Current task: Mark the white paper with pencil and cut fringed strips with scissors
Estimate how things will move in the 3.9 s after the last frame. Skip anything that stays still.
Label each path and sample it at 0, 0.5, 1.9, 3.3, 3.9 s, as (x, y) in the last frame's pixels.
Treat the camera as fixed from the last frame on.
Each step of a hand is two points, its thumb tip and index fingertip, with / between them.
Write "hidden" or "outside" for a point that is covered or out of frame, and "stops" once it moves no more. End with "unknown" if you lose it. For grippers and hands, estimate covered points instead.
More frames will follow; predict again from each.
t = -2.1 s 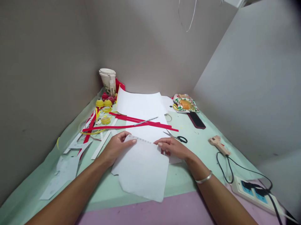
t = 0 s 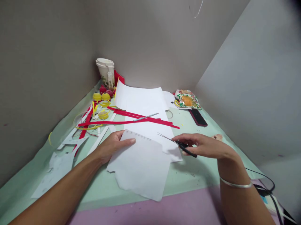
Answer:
black-handled scissors: (178, 144) (176, 148) (174, 146) (147, 148) (171, 127)
pencil-marked white paper sheet: (141, 164) (142, 166) (143, 158) (141, 192) (145, 151)
left hand: (136, 141)/(136, 139) (136, 142)/(135, 140) (133, 136)/(133, 133) (145, 161)/(147, 150) (139, 148)/(143, 140)
right hand: (185, 151)/(172, 142) (185, 154)/(170, 147) (182, 152)/(169, 146) (146, 165)/(144, 145) (166, 129)/(169, 124)

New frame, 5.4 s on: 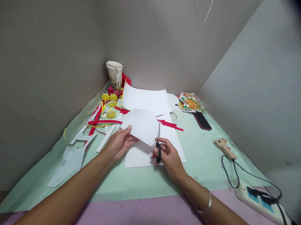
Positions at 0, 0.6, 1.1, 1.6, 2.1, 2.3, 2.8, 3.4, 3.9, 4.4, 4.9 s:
black-handled scissors: (159, 143) (163, 145) (164, 143) (156, 158) (153, 168) stops
pencil-marked white paper sheet: (142, 126) (145, 136) (144, 135) (141, 132) (140, 130) (142, 132) (144, 133) stops
left hand: (134, 128)/(135, 127) (137, 137)/(138, 135) (137, 135)/(137, 134) (130, 132)/(134, 130) (129, 129)/(133, 126) (130, 130)/(135, 127) (132, 131)/(138, 128) stops
right hand: (153, 148)/(155, 141) (160, 149)/(160, 143) (162, 149)/(163, 141) (158, 162)/(151, 159) (154, 175)/(148, 173) stops

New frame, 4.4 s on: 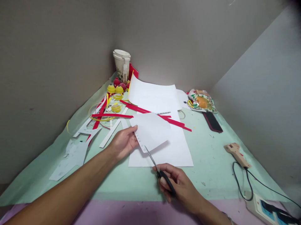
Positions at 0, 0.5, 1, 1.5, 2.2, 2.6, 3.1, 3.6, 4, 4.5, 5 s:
black-handled scissors: (158, 171) (158, 171) (158, 170) (158, 170) (158, 170) (158, 170) (158, 170) (159, 168) (161, 164) stops
pencil-marked white paper sheet: (150, 131) (150, 131) (152, 132) (152, 132) (152, 132) (152, 132) (152, 132) (147, 125) (147, 119) (148, 123) (148, 124)
left hand: (138, 128)/(145, 125) (138, 128)/(144, 125) (140, 130)/(146, 127) (140, 129)/(146, 127) (140, 129)/(146, 127) (141, 130)/(146, 127) (141, 130)/(147, 128) (138, 126)/(142, 124) (141, 126)/(142, 130) (145, 132)/(145, 139) (146, 134)/(146, 139)
right hand: (159, 177)/(153, 172) (159, 177)/(152, 172) (157, 177)/(153, 172) (157, 177)/(153, 173) (158, 177)/(154, 173) (158, 176)/(153, 172) (158, 177)/(153, 172) (159, 175)/(154, 170) (159, 172)/(156, 166) (158, 172)/(156, 166) (160, 169)/(157, 162)

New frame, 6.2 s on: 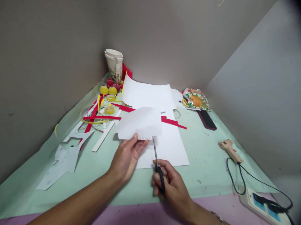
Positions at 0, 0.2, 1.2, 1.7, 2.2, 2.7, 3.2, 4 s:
black-handled scissors: (157, 164) (157, 166) (160, 166) (163, 163) (159, 155) (157, 158) (155, 160) (156, 160)
pencil-marked white paper sheet: (140, 124) (138, 123) (144, 130) stops
tiny white paper piece: hidden hidden hidden (150, 149) (145, 144) (142, 145) stops
left hand: (139, 136)/(139, 137) (136, 131)/(135, 131) (156, 148)/(155, 148) (155, 149)/(150, 149) (147, 144)/(146, 144) (144, 141)/(142, 143) (143, 142)/(141, 145) (144, 143)/(143, 145)
right hand: (154, 172)/(153, 165) (154, 174)/(153, 166) (158, 174)/(156, 164) (160, 169)/(158, 160) (162, 169)/(156, 154) (160, 170)/(153, 158) (160, 172)/(152, 160) (160, 172)/(151, 159)

